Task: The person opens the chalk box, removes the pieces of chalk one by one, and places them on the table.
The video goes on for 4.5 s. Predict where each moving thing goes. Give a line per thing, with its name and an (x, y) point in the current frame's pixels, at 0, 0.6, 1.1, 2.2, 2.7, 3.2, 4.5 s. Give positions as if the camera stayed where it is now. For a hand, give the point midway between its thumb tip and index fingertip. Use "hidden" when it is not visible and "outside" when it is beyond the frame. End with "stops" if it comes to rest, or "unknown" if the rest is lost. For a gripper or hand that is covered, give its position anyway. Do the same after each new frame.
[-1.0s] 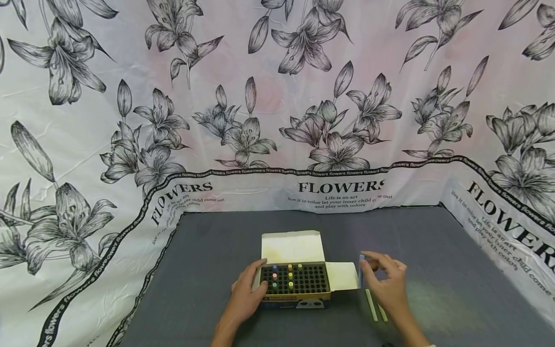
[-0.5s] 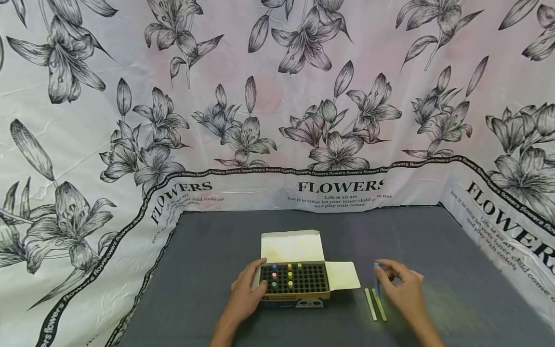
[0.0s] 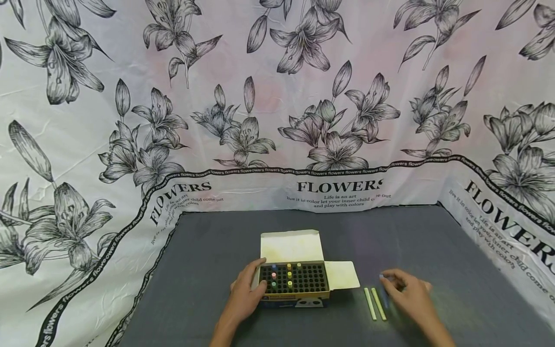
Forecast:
blue chalk stick: (384, 292) (385, 302) (387, 305) hidden (388, 305) stops
right hand: (383, 275) (383, 287) (383, 290) (364, 258) (337, 262) (316, 266) (303, 265)

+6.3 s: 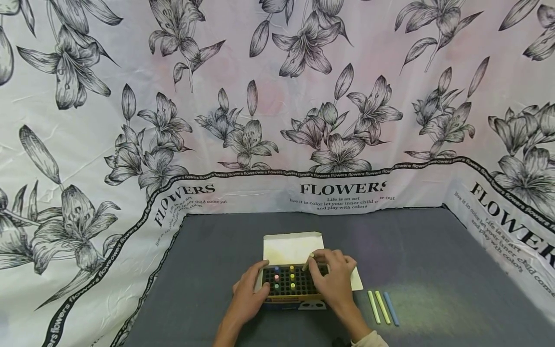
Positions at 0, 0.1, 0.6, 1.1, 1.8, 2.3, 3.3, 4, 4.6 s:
pale green chalk stick: (308, 262) (310, 262) (323, 263) (348, 267) (381, 276) (395, 294) (399, 308) stops
right hand: (314, 257) (317, 256) (330, 253) (356, 253) (386, 264) (394, 278) (396, 294) (387, 269) (363, 264)

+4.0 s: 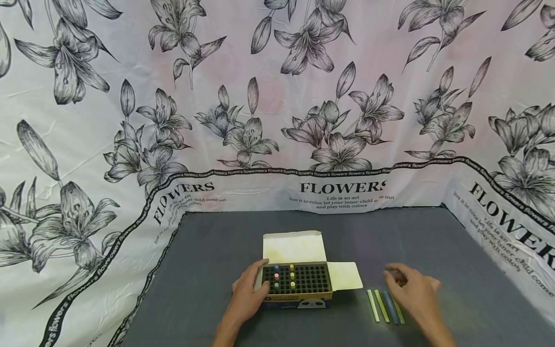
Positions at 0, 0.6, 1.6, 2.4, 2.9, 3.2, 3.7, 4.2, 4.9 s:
right hand: (386, 268) (363, 264) (322, 269) (299, 281) (296, 286) (296, 286) (295, 284) (296, 283) (302, 269)

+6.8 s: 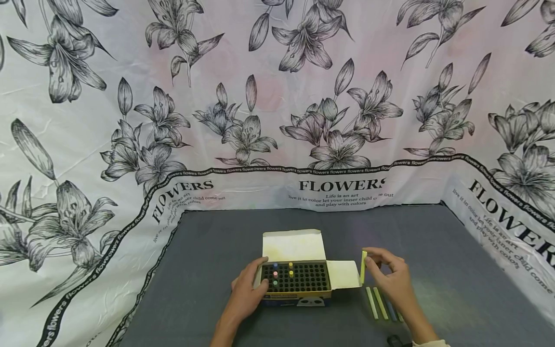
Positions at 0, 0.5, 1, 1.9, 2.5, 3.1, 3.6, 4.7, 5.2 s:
light yellow chalk stick: (363, 267) (386, 276) (402, 292) (404, 302) stops
right hand: (367, 254) (388, 261) (400, 275) (399, 289) (398, 282) (372, 259) (345, 261) (296, 271) (295, 273)

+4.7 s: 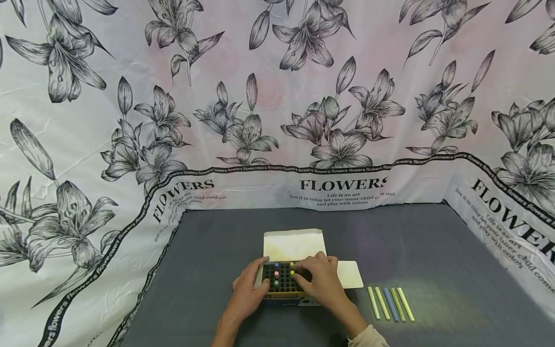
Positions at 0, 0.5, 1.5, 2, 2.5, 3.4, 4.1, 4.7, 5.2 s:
bright yellow chalk stick: (292, 273) (293, 273) (294, 269) (306, 266) (325, 266) (373, 272) (409, 289) (412, 303) (411, 304)
right hand: (297, 271) (296, 273) (298, 263) (310, 256) (328, 253) (374, 258) (405, 272) (407, 285) (406, 284)

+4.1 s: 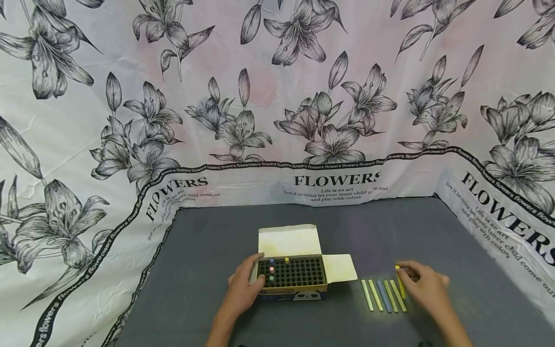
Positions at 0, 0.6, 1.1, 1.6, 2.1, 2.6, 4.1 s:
bright yellow chalk stick: (401, 281) (404, 295) stops
right hand: (397, 265) (400, 278) (399, 277) (391, 254) (366, 246) (338, 247) (292, 261)

